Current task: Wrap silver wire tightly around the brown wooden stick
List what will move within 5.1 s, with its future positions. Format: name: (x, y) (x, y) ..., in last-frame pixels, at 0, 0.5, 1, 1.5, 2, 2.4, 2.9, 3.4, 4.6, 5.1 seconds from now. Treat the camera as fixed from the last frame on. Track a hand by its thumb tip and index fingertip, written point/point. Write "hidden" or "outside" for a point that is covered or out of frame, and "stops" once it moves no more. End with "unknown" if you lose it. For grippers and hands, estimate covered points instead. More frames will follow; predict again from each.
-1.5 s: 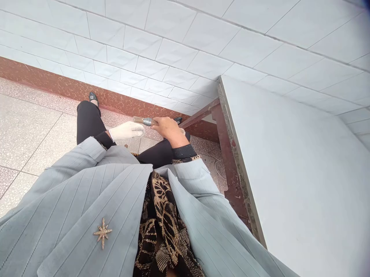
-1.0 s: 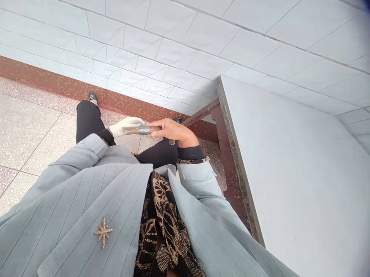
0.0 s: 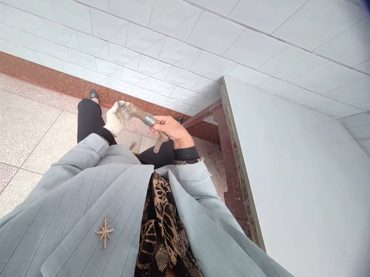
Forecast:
forked brown wooden stick: (155, 124) (154, 116) (149, 117) (147, 117) (146, 118) (152, 115) (161, 113) (162, 111) (158, 118) (163, 110)
silver wire: (149, 120) (153, 107) (150, 108) (147, 109) (146, 111) (152, 107) (158, 104) (156, 107) (148, 114) (155, 104)
left hand: (118, 100)/(125, 104) (121, 100)/(133, 102) (134, 105)/(140, 107) (116, 97)/(133, 94) (116, 94)/(130, 92) (145, 113)/(146, 115) (134, 116)/(136, 120) (136, 123)/(136, 124) (153, 118)/(147, 124) (147, 116)/(148, 120)
right hand: (152, 126)/(150, 125) (154, 115)/(144, 113) (147, 112)/(143, 113) (137, 117)/(142, 114) (135, 120)/(143, 117) (141, 116)/(147, 113) (158, 105)/(158, 114) (155, 113)/(156, 116) (149, 123)/(146, 114) (154, 113)/(151, 106)

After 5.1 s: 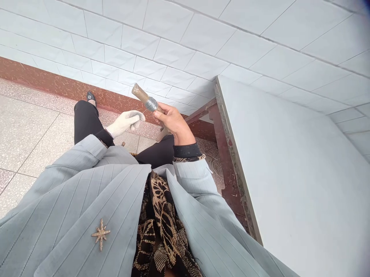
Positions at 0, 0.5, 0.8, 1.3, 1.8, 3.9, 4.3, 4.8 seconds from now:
forked brown wooden stick: (158, 110) (155, 119) (154, 123) (153, 124) (156, 116) hidden (147, 120) (153, 108)
silver wire: (151, 105) (148, 108) (147, 122) (144, 123) (149, 112) (148, 106) (141, 120) (145, 104)
left hand: (143, 116)/(144, 120) (142, 123)/(146, 126) (139, 123)/(140, 126) (139, 124)/(139, 125) (140, 138)/(140, 141) (135, 134)/(136, 137) (136, 117)/(137, 120) (135, 131)/(133, 133)

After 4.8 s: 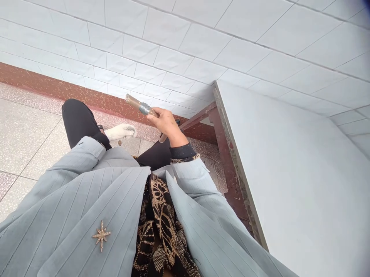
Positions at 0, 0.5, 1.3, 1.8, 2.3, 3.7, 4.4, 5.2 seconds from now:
forked brown wooden stick: (153, 113) (146, 129) (155, 96) (144, 123) hidden hidden (155, 93) (141, 125)
silver wire: (145, 109) (139, 128) (148, 91) (136, 126) (138, 96) (138, 95) (148, 88) (138, 125)
short dark brown stick: (120, 143) (118, 146) (116, 146) (120, 153) (110, 142) (123, 136) (118, 128) (124, 129)
left hand: (135, 135)/(134, 137) (135, 127)/(136, 129) (135, 123)/(136, 125) (133, 112)/(131, 114) (129, 114)/(128, 117) (129, 119)/(129, 123) (131, 117)/(130, 122) (129, 108)/(130, 113)
right hand: (147, 117)/(146, 114) (145, 132)/(144, 129) (149, 99)/(148, 96) (144, 129)/(138, 128) unknown

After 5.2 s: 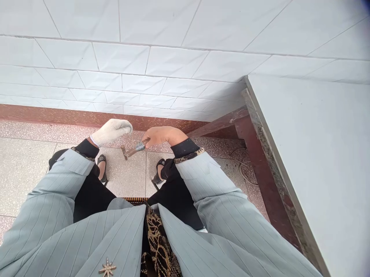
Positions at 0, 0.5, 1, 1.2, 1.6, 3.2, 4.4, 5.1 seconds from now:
forked brown wooden stick: (146, 142) (156, 111) (149, 123) (147, 130) (140, 148) (155, 115) (153, 120) (145, 148)
silver wire: (140, 146) (150, 102) (141, 122) (139, 130) (132, 152) hidden (144, 119) (138, 151)
short dark brown stick: (124, 152) (116, 152) (123, 155) (123, 156) (117, 146) hidden (120, 152) (119, 150)
left hand: (128, 129)/(130, 133) (131, 135)/(131, 139) (134, 146)/(133, 150) (133, 141)/(132, 145) (129, 131)/(130, 134) unknown
right hand: (148, 147)/(148, 148) (146, 111)/(153, 116) (147, 127)/(149, 128) (148, 134)/(148, 135) (143, 153)/(143, 153) (151, 120)/(151, 120) (150, 127)/(150, 127) (148, 153)/(148, 154)

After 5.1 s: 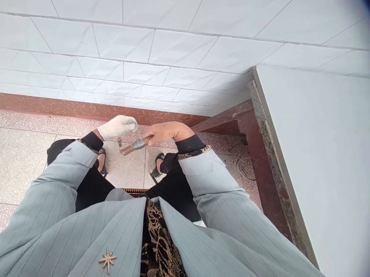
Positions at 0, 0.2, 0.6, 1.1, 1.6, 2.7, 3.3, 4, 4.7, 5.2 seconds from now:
forked brown wooden stick: (146, 141) (149, 132) (157, 107) (153, 137) (157, 119) (146, 138) (155, 113) (162, 109) (150, 138) (150, 127)
silver wire: (139, 144) (140, 134) (149, 103) (147, 140) (148, 119) (137, 142) (146, 110) (154, 103) (144, 141) (141, 128)
short dark brown stick: (120, 142) (122, 145) (128, 150) (130, 153) (125, 155) (129, 158) (128, 155) (130, 154) (128, 157) (129, 154)
left hand: (134, 127)/(134, 130) (135, 127)/(135, 130) (141, 135)/(139, 139) (136, 131)/(136, 135) (132, 123)/(133, 128) (130, 122)/(131, 126) (143, 138)/(142, 142) (140, 131)/(139, 137) (137, 136)/(135, 140) (136, 128)/(136, 131)
right hand: (149, 146)/(149, 147) (148, 138)/(145, 136) (152, 113)/(152, 113) (156, 141)/(157, 141) (150, 127)/(150, 126) (148, 145)/(143, 144) (151, 118)/(152, 118) (151, 115)/(156, 117) (152, 142)/(154, 143) (145, 135)/(146, 135)

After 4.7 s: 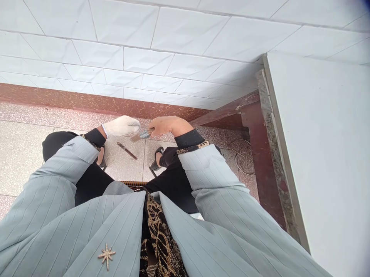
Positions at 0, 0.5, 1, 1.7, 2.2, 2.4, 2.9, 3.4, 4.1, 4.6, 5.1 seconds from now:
forked brown wooden stick: (150, 132) (151, 119) (154, 111) (147, 132) (157, 105) (152, 113) (148, 128) (154, 109) (162, 102) (155, 108) (148, 137)
silver wire: (144, 134) (141, 120) (147, 109) (138, 135) (149, 98) (144, 112) (139, 130) (146, 108) (155, 94) (147, 107) (141, 141)
left hand: (137, 129)/(135, 133) (136, 120)/(136, 124) (141, 135)/(140, 139) (131, 118)/(133, 121) (141, 130)/(141, 135) (141, 133)/(140, 138) (134, 122)/(134, 126) (140, 132)/(138, 135) (137, 124)/(138, 129) (140, 136)/(137, 140) (133, 123)/(134, 126)
right hand: (153, 135)/(154, 136) (145, 128)/(147, 128) (153, 116)/(154, 113) (147, 139)/(148, 138) (149, 107)/(152, 108) (149, 119)/(151, 118) (147, 137)/(149, 135) (149, 115)/(152, 115) (152, 104)/(160, 108) (151, 114)/(153, 114) (149, 143)/(152, 142)

